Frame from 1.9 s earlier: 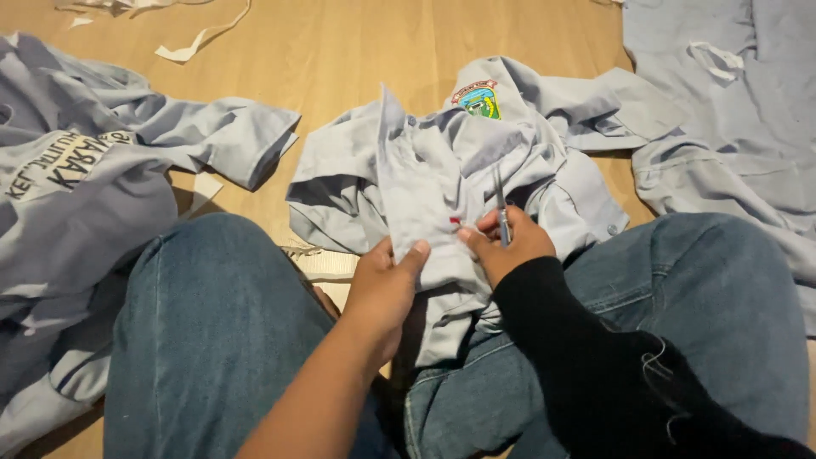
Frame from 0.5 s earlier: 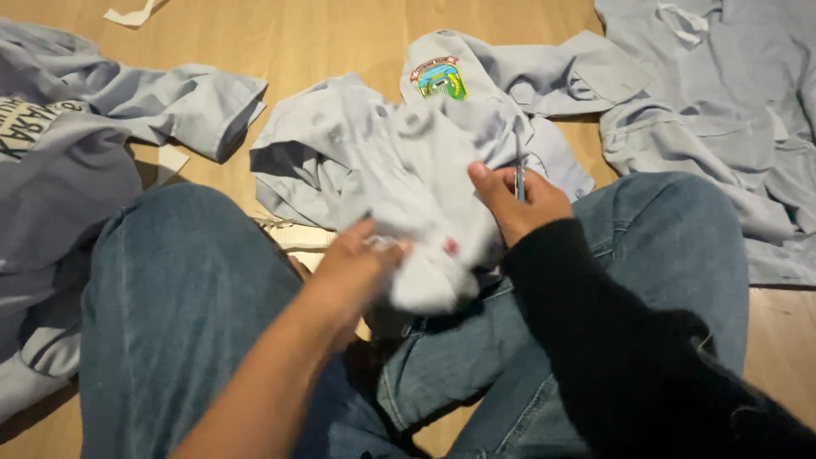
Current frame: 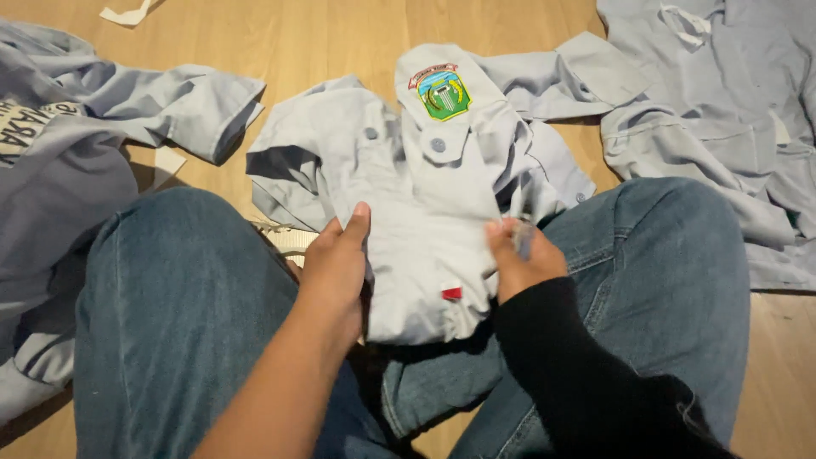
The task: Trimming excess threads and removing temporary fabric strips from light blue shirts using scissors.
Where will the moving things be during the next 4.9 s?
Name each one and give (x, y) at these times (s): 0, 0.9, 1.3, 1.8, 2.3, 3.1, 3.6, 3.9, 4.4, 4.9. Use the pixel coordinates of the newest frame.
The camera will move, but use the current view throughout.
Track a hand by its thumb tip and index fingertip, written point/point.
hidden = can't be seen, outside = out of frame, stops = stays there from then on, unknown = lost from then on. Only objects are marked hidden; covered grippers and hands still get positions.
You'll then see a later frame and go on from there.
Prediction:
light blue shirt with embroidered patches: (421, 191) (417, 200) (436, 204) (440, 216) (416, 225) (421, 229) (422, 220) (440, 223) (422, 227) (430, 232)
thread snip scissors: (524, 227) (513, 201) (479, 216) (561, 174) (500, 193) (519, 187) (543, 192) (551, 162) (539, 202) (534, 237)
left hand: (376, 197)/(381, 207) (377, 208)/(345, 200) (403, 139)/(386, 124) (433, 171)/(427, 154) (390, 202)/(366, 184) (376, 164)/(378, 177) (411, 153)/(414, 158) (435, 175)/(447, 193) (344, 172)/(368, 153) (409, 178)/(429, 153)
right hand: (492, 225)/(496, 229) (453, 218)/(485, 229) (437, 257)/(457, 243) (497, 164)/(535, 173) (469, 203)/(483, 184) (484, 201)/(495, 204) (509, 196)/(512, 200) (509, 142)/(524, 142) (478, 222)/(503, 233) (565, 204)/(520, 206)

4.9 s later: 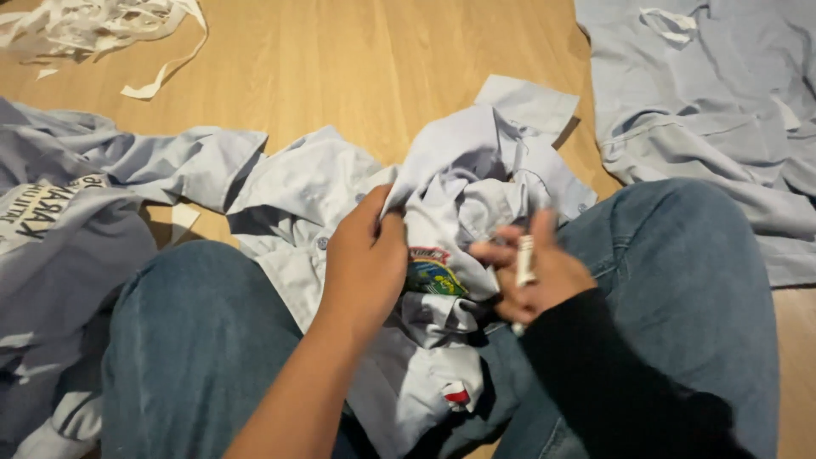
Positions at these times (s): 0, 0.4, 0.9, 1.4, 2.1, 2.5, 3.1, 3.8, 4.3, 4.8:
light blue shirt with embroidered patches: (421, 261) (417, 268) (422, 277) (410, 272) (414, 269) (387, 267) (424, 277) (414, 273) stops
thread snip scissors: (525, 255) (525, 154) (521, 203) (508, 220) (562, 191) (459, 187) (534, 194) (536, 209) (538, 215) (534, 217)
left hand: (393, 212)/(412, 185) (364, 321)/(384, 328) (435, 201)/(412, 219) (377, 178)/(401, 203) (393, 204)/(388, 188) (350, 224)/(329, 214) (436, 221)/(449, 225) (367, 185)/(408, 229) (333, 216)/(383, 209) (373, 202)/(386, 210)
right hand: (554, 218)/(505, 227) (469, 154)/(483, 183) (491, 230)/(497, 205) (487, 262)/(471, 230) (518, 200)/(516, 210) (430, 209)/(443, 179) (487, 192)/(500, 235) (488, 223)/(491, 243) (488, 230)/(506, 244) (486, 237)/(511, 252)

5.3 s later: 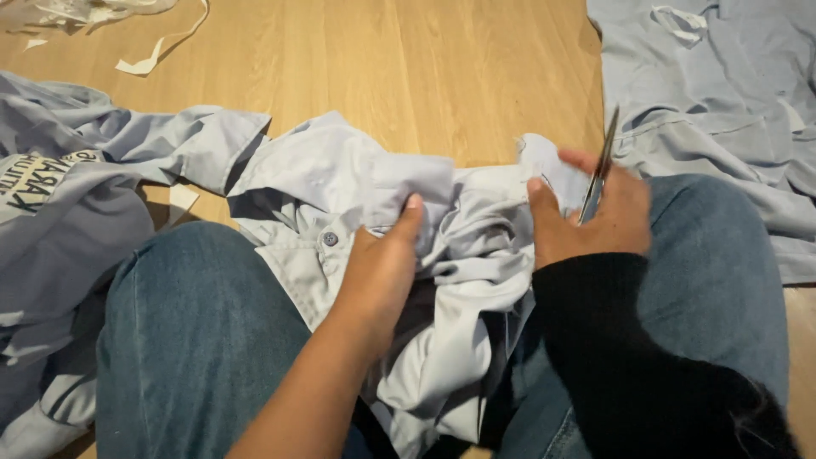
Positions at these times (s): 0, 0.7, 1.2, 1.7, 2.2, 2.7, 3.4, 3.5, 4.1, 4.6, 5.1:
light blue shirt with embroidered patches: (427, 268) (424, 276) (422, 278) (396, 259) (403, 246) (422, 284) (437, 280) (429, 281) (425, 266) (413, 271) (407, 272)
thread snip scissors: (599, 172) (501, 187) (514, 189) (620, 194) (485, 176) (493, 187) (499, 184) (499, 184) (583, 209) (485, 223) (455, 237)
left hand: (420, 203)/(403, 215) (447, 217)/(446, 215) (390, 179)/(398, 186) (535, 247)/(509, 304) (519, 306)/(516, 311) (394, 226)/(390, 225) (366, 162)/(365, 172) (347, 157)/(345, 179) (301, 188)/(297, 201) (300, 162)/(324, 185) (402, 245)/(368, 244)
right hand: (542, 186)/(570, 155) (456, 233)/(463, 197) (469, 226)/(478, 201) (589, 189)/(584, 213) (472, 201)/(454, 200) (482, 211)/(465, 212) (488, 207)/(469, 209) (487, 207)/(469, 209) (557, 221)/(545, 223) (453, 254)/(489, 206) (454, 264)/(474, 205)

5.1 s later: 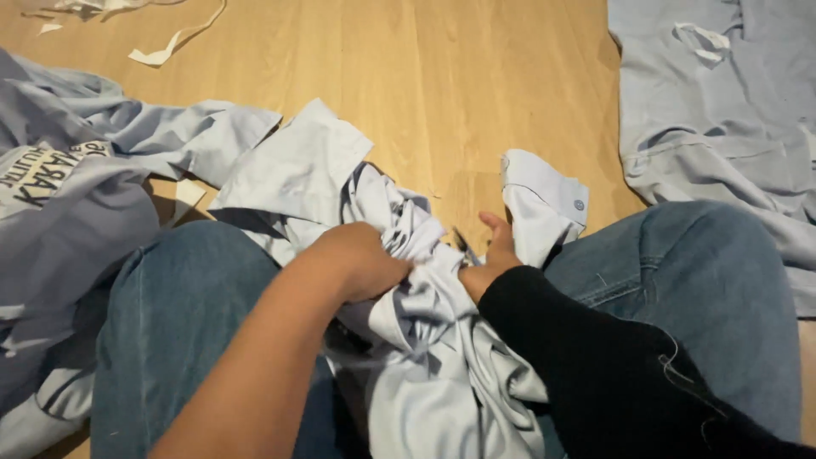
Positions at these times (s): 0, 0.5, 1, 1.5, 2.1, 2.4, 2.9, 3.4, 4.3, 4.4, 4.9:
light blue shirt with embroidered patches: (414, 280) (435, 159) (436, 168) (427, 189) (416, 196) (412, 189) (433, 179) (424, 161) (419, 197) (421, 198) (405, 187)
thread snip scissors: (464, 247) (542, 116) (567, 142) (546, 144) (524, 145) (541, 142) (553, 197) (563, 184) (502, 190) (505, 187) (453, 164)
left hand: (412, 255)/(378, 251) (342, 176)/(355, 197) (408, 191)/(355, 152) (393, 246)/(345, 236) (393, 268)/(361, 228) (394, 269)/(374, 236) (425, 219)/(417, 205) (459, 181)/(463, 178) (335, 216)/(338, 219) (337, 204)/(344, 216) (409, 248)/(418, 269)
right hand: (462, 275)/(486, 216) (491, 167)/(567, 84) (521, 144)/(597, 121) (493, 223)/(514, 169) (473, 166)/(501, 174) (482, 156)/(506, 161) (498, 221)/(518, 217) (511, 188)/(527, 199) (471, 211)/(487, 214) (471, 200)/(486, 204) (418, 197)/(429, 180)

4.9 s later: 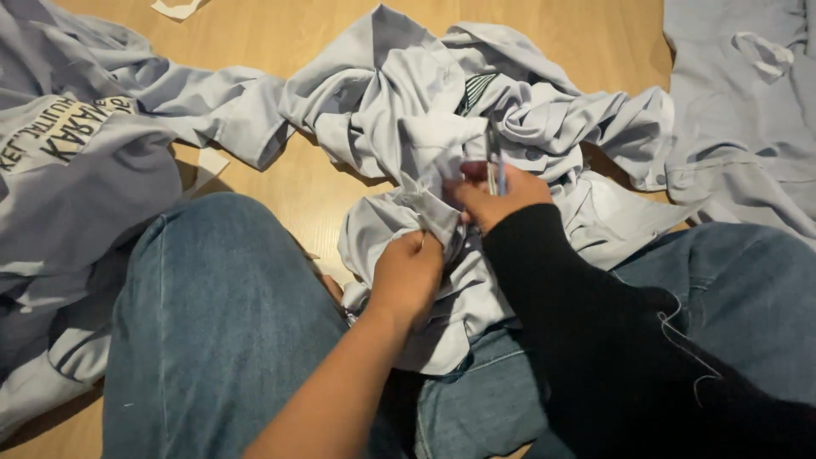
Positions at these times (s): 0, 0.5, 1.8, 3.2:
light blue shirt with embroidered patches: (440, 179) (463, 178) stops
thread snip scissors: (495, 159) (519, 233) (550, 187) (525, 200)
left hand: (437, 242)/(443, 264) (462, 205)/(453, 180) (450, 258)/(464, 255) (485, 213)/(485, 210)
right hand: (454, 190)/(465, 174) (534, 185)/(498, 191) (497, 177)/(523, 183) (485, 226)/(500, 222)

